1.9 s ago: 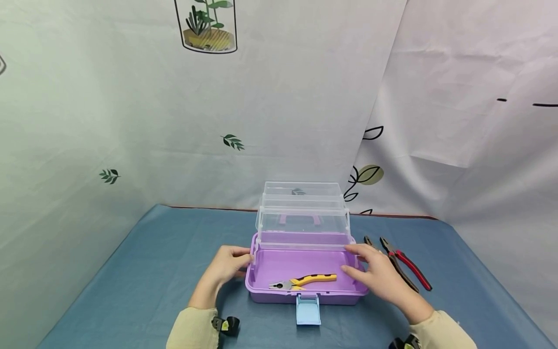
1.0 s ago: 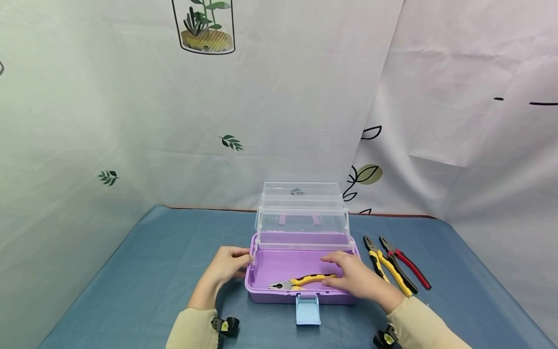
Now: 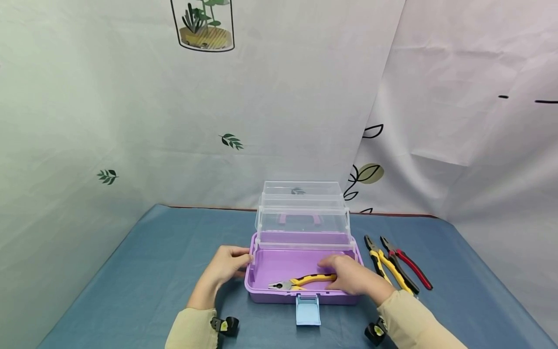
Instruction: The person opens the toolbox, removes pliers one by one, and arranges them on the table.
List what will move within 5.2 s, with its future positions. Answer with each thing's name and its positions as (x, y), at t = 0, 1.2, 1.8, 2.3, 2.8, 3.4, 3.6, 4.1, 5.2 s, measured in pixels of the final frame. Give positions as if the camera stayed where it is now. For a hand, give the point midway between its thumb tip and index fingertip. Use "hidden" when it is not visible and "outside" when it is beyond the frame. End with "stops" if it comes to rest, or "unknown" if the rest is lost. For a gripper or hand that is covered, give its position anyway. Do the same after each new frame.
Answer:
yellow and black pliers: (302, 283) (303, 282) (302, 279) (301, 279) (302, 277) (306, 273) (307, 271) (310, 266) (312, 260)
right hand: (318, 281) (318, 287) (317, 286) (318, 286) (318, 284) (320, 277) (320, 274) (321, 273) (324, 270)

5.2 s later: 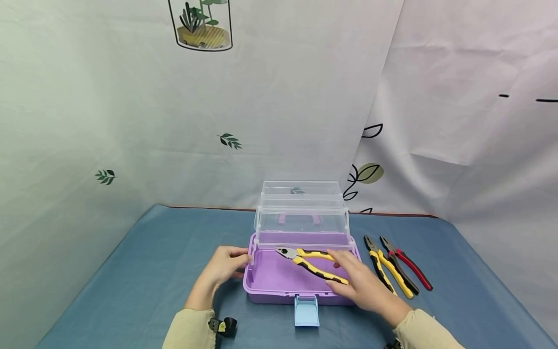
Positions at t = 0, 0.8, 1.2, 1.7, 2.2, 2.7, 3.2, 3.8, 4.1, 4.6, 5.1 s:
yellow and black pliers: (310, 261) (311, 258) (312, 255) (319, 254) (326, 250) (338, 246) (348, 246) (362, 244) (366, 244) (372, 243) (380, 242)
right hand: (322, 270) (326, 269) (327, 267) (333, 268) (341, 265) (352, 261) (363, 261) (376, 261) (381, 261) (387, 262) (395, 260)

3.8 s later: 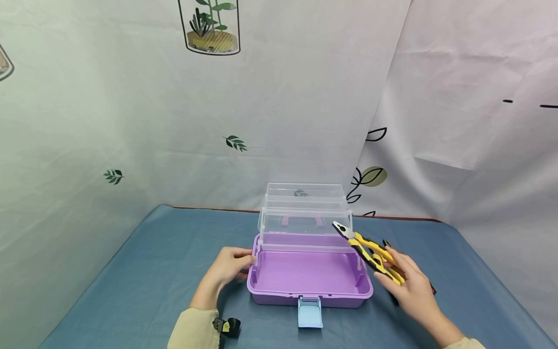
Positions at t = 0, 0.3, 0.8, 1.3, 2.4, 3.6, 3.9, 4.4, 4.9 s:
yellow and black pliers: (365, 246) (370, 246) (376, 246) (384, 244) (406, 244) (420, 250) (424, 252) (423, 255) (421, 257)
right hand: (380, 263) (385, 263) (391, 264) (398, 262) (419, 261) (438, 267) (441, 268) (440, 269) (435, 270)

